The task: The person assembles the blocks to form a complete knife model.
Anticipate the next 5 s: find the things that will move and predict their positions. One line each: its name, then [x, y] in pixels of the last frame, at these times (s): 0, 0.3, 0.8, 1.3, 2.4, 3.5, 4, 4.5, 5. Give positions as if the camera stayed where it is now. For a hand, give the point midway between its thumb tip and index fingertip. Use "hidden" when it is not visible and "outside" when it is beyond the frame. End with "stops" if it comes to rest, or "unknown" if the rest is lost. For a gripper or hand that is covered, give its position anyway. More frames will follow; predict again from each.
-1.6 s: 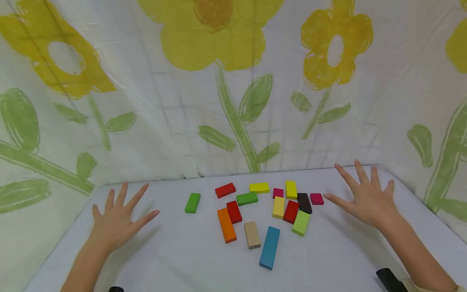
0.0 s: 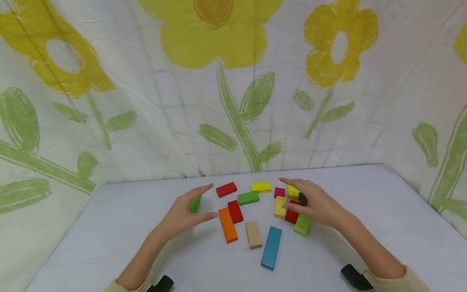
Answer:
long orange block: [228, 225] [228, 225] [228, 225] [228, 232] [224, 234] [224, 218] [219, 212] stops
long blue block: [271, 247] [271, 247] [271, 247] [272, 249] [270, 248] [260, 232] [251, 210] stops
red block: [235, 212] [235, 212] [235, 212] [235, 212] [235, 212] [234, 203] [232, 197] stops
left hand: [212, 199] [217, 207] [221, 212] [222, 221] [222, 231] [222, 218] [216, 213] stops
right hand: [279, 194] [274, 209] [267, 232] [269, 240] [268, 246] [259, 229] [250, 210] stops

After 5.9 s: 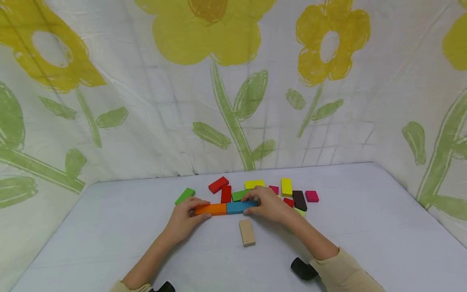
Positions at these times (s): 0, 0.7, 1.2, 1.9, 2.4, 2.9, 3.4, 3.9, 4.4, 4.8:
green block: [185, 196] [185, 196] [185, 196] [185, 196] [185, 196] [185, 197] [187, 195] [197, 189] [209, 185] [221, 183]
left hand: [207, 210] [206, 210] [200, 208] [193, 211] [193, 212] [193, 213] [192, 212] [194, 209] [200, 205] [212, 206]
right hand: [240, 208] [240, 208] [226, 190] [193, 185] [184, 191] [179, 199] [182, 197] [192, 191] [204, 186] [215, 184]

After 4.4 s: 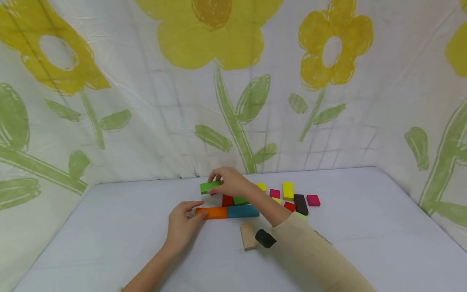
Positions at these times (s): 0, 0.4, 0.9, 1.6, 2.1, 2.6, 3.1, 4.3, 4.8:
green block: [211, 187] [223, 186] [241, 187] [257, 198] [263, 202] [268, 206] stops
dark brown block: [301, 204] [301, 204] [301, 204] [301, 204] [301, 204] [302, 199] stops
left hand: [201, 207] [213, 209] [217, 212] stops
right hand: [205, 189] [217, 187] [236, 189] [256, 200] [260, 204] [265, 207] stops

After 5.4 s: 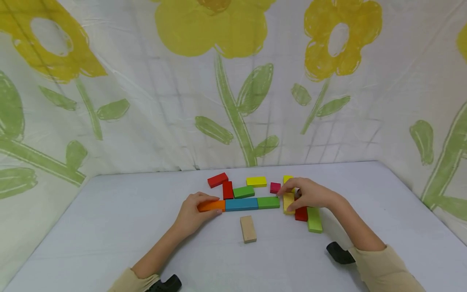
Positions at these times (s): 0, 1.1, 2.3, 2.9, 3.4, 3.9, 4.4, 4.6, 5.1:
red block: [301, 213] [301, 213] [301, 213] [301, 213] [301, 213] [311, 208] [314, 204] [314, 201] [311, 199]
dark brown block: [308, 192] [308, 192] [308, 192] [308, 192] [308, 192] [323, 197] [325, 192] stops
right hand: [279, 204] [291, 200] [287, 200] [288, 199] [299, 201] [307, 209] [312, 204] [311, 202] [308, 199]

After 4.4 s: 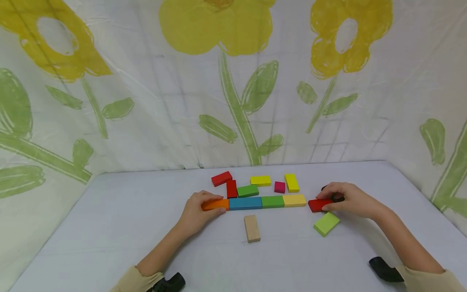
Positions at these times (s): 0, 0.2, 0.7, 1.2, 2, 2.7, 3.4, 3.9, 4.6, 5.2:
lime green block: [327, 224] [327, 224] [327, 224] [327, 224] [327, 224] [327, 224] [327, 224] [326, 224] [320, 220] [294, 206]
right hand: [317, 204] [316, 202] [313, 199] [312, 199] [311, 200] [314, 197] [322, 214] [323, 224] [318, 221] [291, 208]

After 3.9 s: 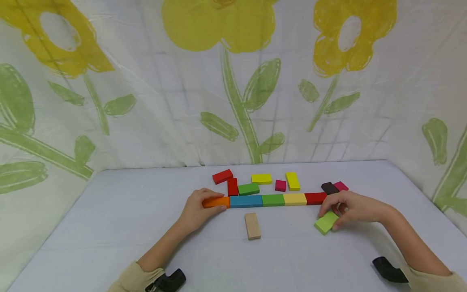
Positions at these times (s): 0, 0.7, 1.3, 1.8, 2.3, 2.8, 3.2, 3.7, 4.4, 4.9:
lime green block: [327, 222] [321, 219] [295, 205] [266, 201] [259, 205] [255, 213] stops
right hand: [323, 222] [318, 219] [291, 207] [261, 202] [253, 208] [249, 215] [249, 216] [252, 214] stops

